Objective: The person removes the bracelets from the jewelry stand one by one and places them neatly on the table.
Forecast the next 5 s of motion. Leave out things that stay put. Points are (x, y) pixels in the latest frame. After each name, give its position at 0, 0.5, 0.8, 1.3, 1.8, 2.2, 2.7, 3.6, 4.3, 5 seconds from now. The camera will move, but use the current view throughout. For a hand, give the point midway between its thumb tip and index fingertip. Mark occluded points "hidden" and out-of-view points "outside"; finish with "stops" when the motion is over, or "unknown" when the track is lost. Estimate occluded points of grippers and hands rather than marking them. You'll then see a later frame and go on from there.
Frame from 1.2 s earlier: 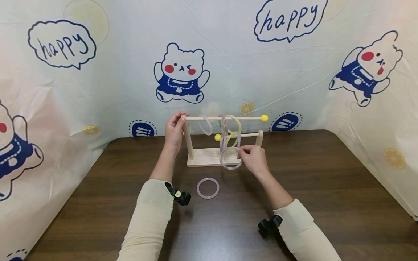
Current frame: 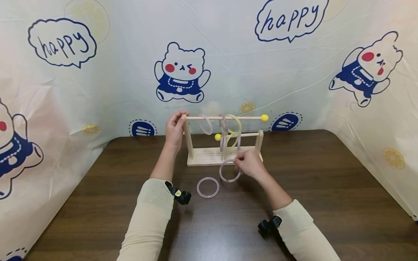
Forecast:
translucent pale pink bracelet: (230, 171) (231, 178) (231, 181) (231, 183) stops
right hand: (229, 164) (229, 169) (229, 171) (228, 174) (229, 176) (230, 178) (230, 180) (230, 178) (229, 178) (229, 165)

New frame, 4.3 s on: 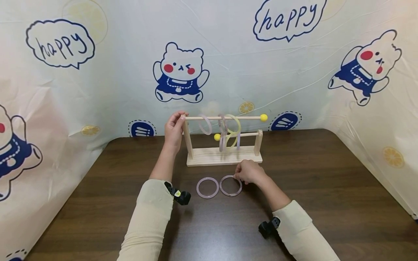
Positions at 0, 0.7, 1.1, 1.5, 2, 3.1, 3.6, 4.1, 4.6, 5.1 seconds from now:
right hand: (229, 178) (228, 165) (229, 157) (231, 148) (234, 140) (232, 126) (230, 125) (230, 126) (231, 125) (234, 124)

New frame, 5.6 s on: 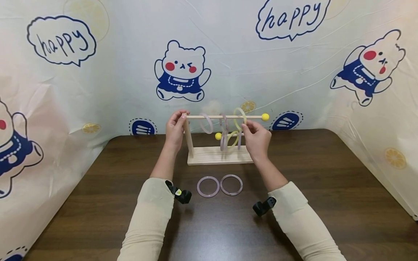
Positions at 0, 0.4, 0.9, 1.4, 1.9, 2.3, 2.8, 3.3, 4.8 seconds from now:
pale yellow bracelet: (240, 119) (242, 119) (244, 118) (245, 118) (246, 118) (246, 118) (247, 119) (249, 119) (257, 120)
right hand: (237, 123) (239, 122) (240, 122) (242, 122) (243, 122) (242, 123) (243, 124) (244, 125) (253, 124)

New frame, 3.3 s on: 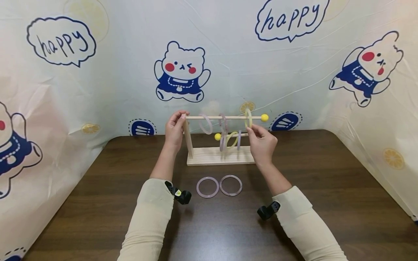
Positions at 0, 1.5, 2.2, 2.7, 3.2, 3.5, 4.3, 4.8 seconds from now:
pale yellow bracelet: (249, 120) (257, 120) (259, 120) (261, 120) (262, 120) (265, 120) (272, 118) (269, 115)
right hand: (243, 126) (252, 125) (256, 125) (257, 125) (258, 124) (260, 125) (263, 123) (266, 120)

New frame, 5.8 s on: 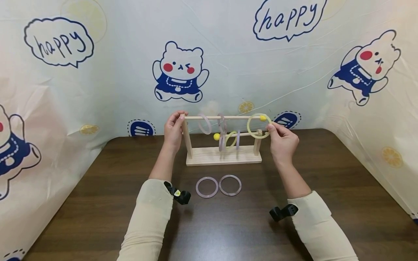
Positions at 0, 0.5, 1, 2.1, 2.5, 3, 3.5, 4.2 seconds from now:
pale yellow bracelet: (259, 126) (256, 133) (253, 138) (250, 148) (249, 154) (250, 164) (251, 170) (253, 177)
right hand: (264, 123) (259, 128) (257, 133) (251, 142) (250, 149) (249, 155) (250, 161) (250, 169)

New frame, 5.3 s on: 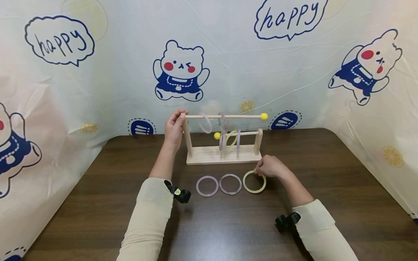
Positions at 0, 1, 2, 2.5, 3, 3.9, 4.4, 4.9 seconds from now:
right hand: (252, 173) (251, 175) (249, 169) (244, 158) (237, 152) (231, 142) (229, 135) (222, 129)

